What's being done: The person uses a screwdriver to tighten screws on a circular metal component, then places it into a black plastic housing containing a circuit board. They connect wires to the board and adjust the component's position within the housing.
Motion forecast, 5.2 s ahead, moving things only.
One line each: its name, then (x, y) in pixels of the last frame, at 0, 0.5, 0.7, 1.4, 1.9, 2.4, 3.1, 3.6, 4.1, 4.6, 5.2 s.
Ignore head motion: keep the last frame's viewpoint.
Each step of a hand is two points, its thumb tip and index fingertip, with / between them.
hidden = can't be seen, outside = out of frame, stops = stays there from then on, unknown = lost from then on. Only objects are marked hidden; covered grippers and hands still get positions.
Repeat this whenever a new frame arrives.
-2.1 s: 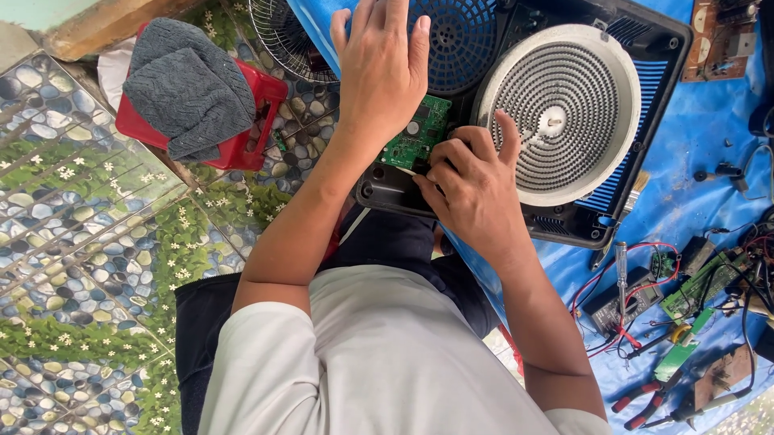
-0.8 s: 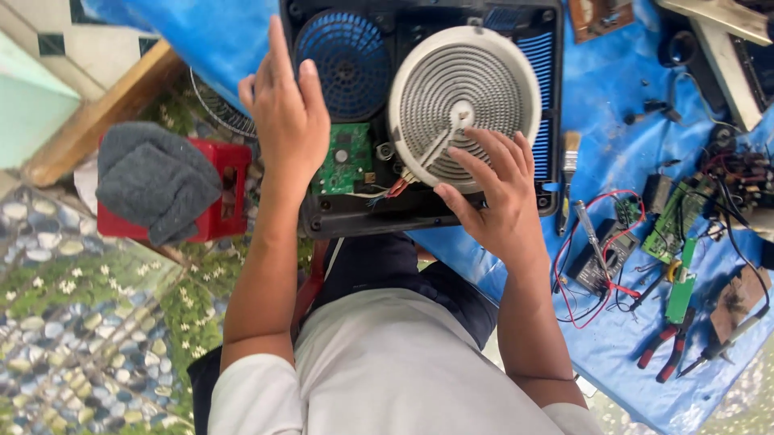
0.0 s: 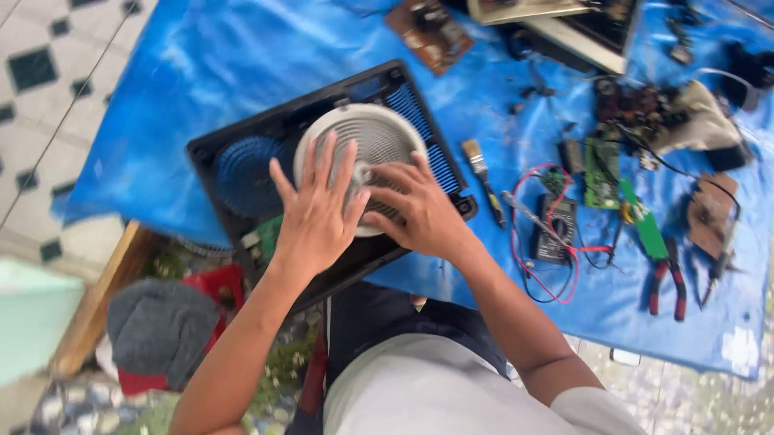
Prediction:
round white-rimmed heating coil plate: (360, 167) (362, 170) (361, 171) (355, 188) stops
left hand: (367, 192)/(355, 145) (376, 195)/(347, 143) (385, 185)/(351, 137) (406, 197)/(377, 153) (400, 193)/(371, 146) (394, 194)/(369, 151) stops
right hand: (360, 218)/(363, 192) (457, 169)/(462, 140) (465, 186)/(460, 157) (533, 149)/(538, 130) (501, 101)/(506, 92) (360, 101)/(348, 90) (340, 124)/(331, 121) (337, 116)/(329, 117) (345, 119)/(354, 115) (347, 109)/(365, 101) (512, 96)/(512, 75)

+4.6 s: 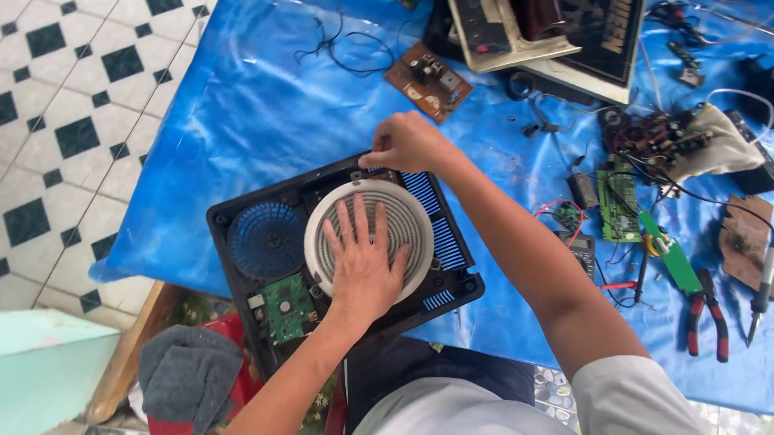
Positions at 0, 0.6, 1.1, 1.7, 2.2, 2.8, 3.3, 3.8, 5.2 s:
small dark screw: hidden hidden (552, 132) (517, 143) (437, 262) stops
right hand: (361, 165)/(377, 156) (524, 135)/(522, 115) (553, 139)/(548, 120) (512, 148)/(520, 144) (440, 270)/(433, 259) (444, 271)/(431, 260) (435, 274)/(438, 266) (435, 275)/(436, 267) (435, 275)/(442, 264)

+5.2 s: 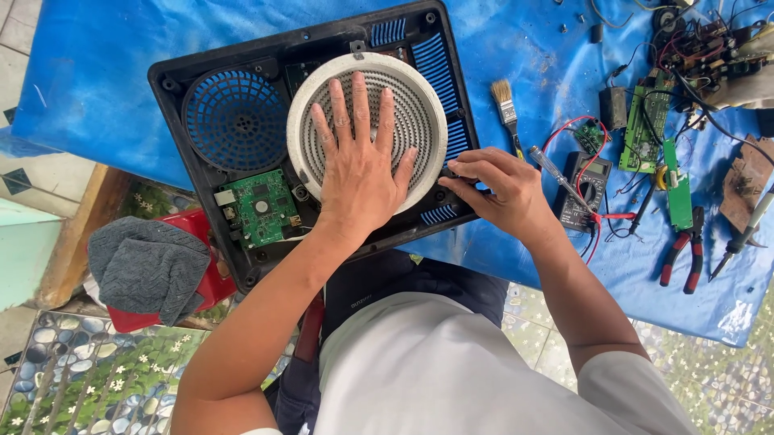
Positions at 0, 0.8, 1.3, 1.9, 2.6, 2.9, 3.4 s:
left hand: (417, 147)/(388, 87) (417, 146)/(388, 88) (418, 148)/(388, 89) (420, 148)/(388, 87) (445, 295)/(456, 284) (433, 327)/(423, 328) (212, 277)/(267, 300)
right hand: (442, 184)/(454, 171) (443, 186)/(450, 167) (442, 183)/(445, 166) (444, 188)/(448, 157) (579, 279)/(601, 261) (561, 295)/(576, 278) (492, 231)/(497, 189)

